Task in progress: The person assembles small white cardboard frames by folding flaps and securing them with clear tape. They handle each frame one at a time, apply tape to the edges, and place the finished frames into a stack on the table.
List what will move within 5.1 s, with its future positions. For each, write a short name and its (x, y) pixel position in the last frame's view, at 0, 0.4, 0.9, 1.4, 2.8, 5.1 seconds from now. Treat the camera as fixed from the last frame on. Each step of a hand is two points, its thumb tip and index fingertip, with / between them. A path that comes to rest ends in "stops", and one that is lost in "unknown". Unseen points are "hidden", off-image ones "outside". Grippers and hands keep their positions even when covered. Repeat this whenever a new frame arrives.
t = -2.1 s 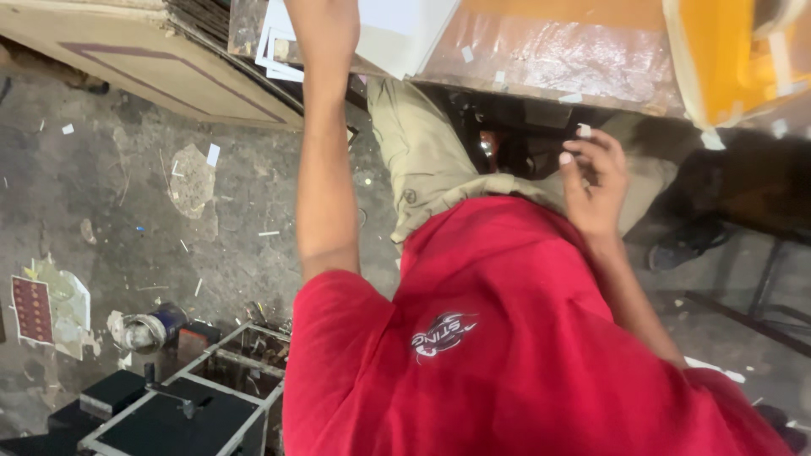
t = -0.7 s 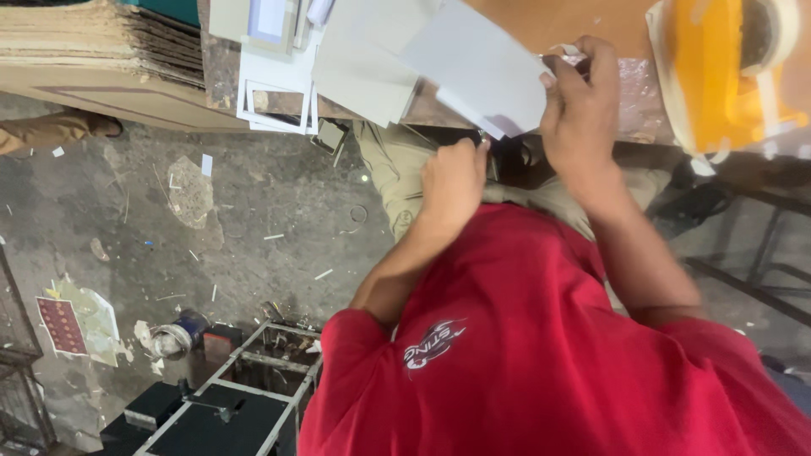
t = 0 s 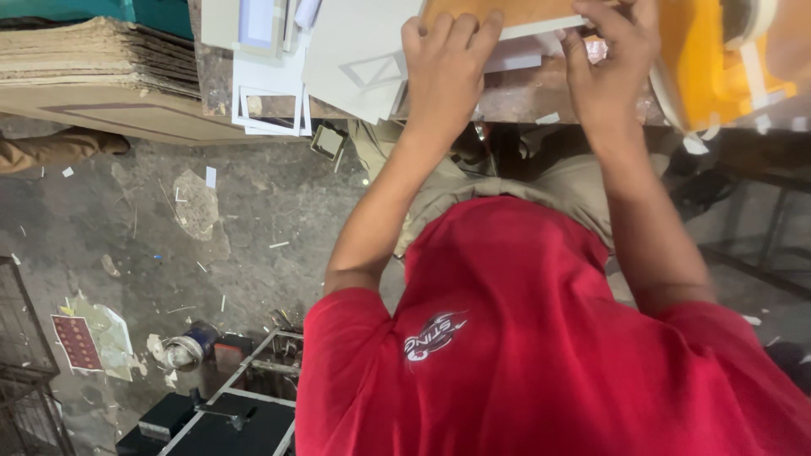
white cardboard frame with window cutout: (514, 44) (522, 39) (528, 37) (527, 39) (524, 42) (495, 108)
small piece of tape: (561, 34) (561, 35) (606, 14) (600, 10) (568, 35) hidden
right hand: (563, 32)/(577, 10) (570, 33)/(598, 3) (602, 10)/(605, 17) (601, 9)/(601, 21) (579, 31)/(581, 35) (557, 50)/(561, 43)

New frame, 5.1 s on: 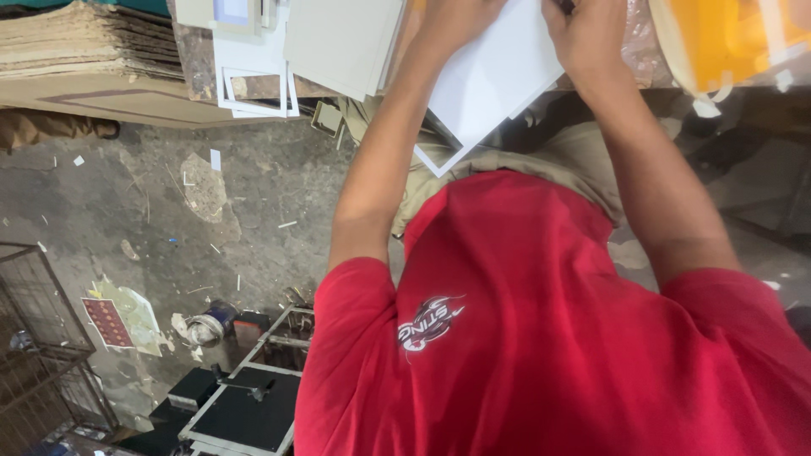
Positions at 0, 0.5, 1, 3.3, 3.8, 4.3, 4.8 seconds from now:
white cardboard frame with window cutout: (488, 76) (495, 78) (502, 80) hidden hidden (514, 70) (477, 101)

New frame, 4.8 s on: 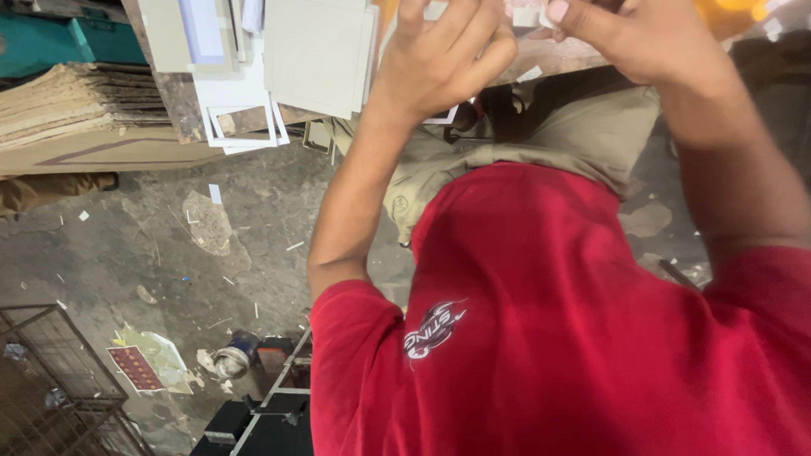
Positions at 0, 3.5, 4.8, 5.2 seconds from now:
white cardboard frame with window cutout: (446, 111) (507, 49) (519, 42) (527, 33)
left hand: (478, 29)/(482, 38) outside outside outside
right hand: (562, 8)/(579, 29) (760, 25)/(770, 4) unknown

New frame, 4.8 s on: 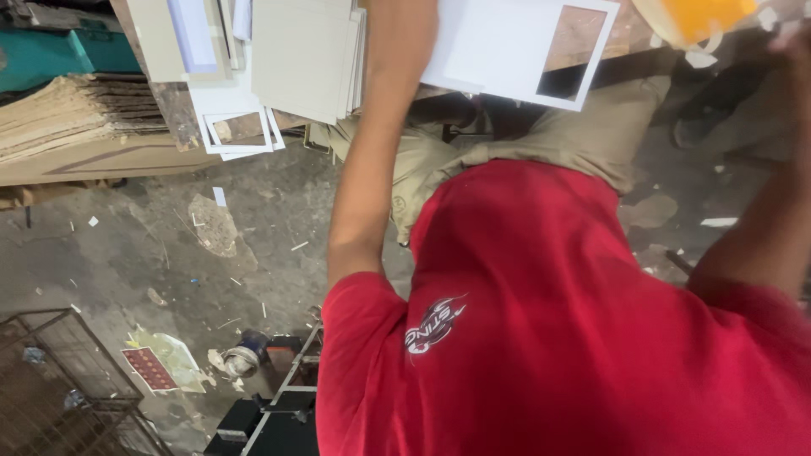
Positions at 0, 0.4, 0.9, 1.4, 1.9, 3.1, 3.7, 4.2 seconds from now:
white cardboard frame with window cutout: (509, 46) (514, 39) (470, 69) (502, 97) (502, 72) (493, 62) (487, 65) (470, 53)
small piece of tape: hidden (559, 145) (586, 94) (627, 19) (546, 18) hidden hidden hidden
left hand: outside outside (437, 20)/outside (492, 67)/(475, 15) (476, 45)/(489, 21) (458, 35)/(468, 16) (460, 35)/(466, 19) (429, 11)/(425, 18)

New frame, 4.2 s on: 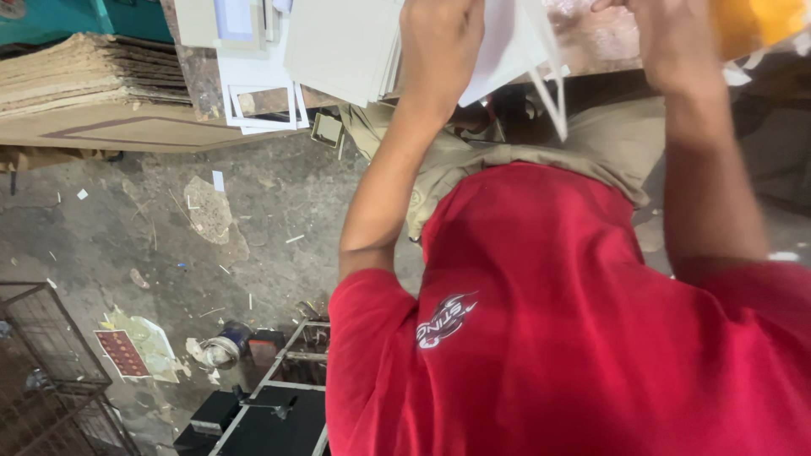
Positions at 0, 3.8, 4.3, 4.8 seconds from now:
white cardboard frame with window cutout: (513, 44) (494, 59) (496, 50) (495, 43)
left hand: outside/(474, 5) outside outside outside

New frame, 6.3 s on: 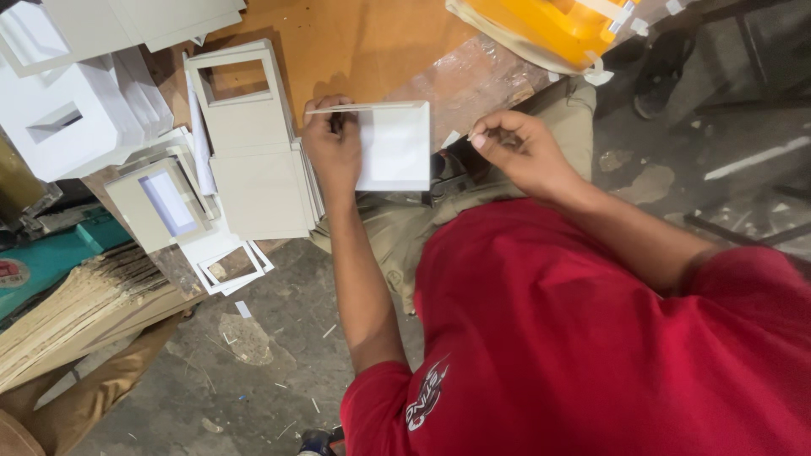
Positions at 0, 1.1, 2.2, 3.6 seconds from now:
small piece of tape: (473, 138) (459, 122) (447, 88) (449, 89)
right hand: (476, 143)/(474, 139) (464, 128)/(470, 87) (454, 91)/(454, 60) (455, 91)/(457, 62)

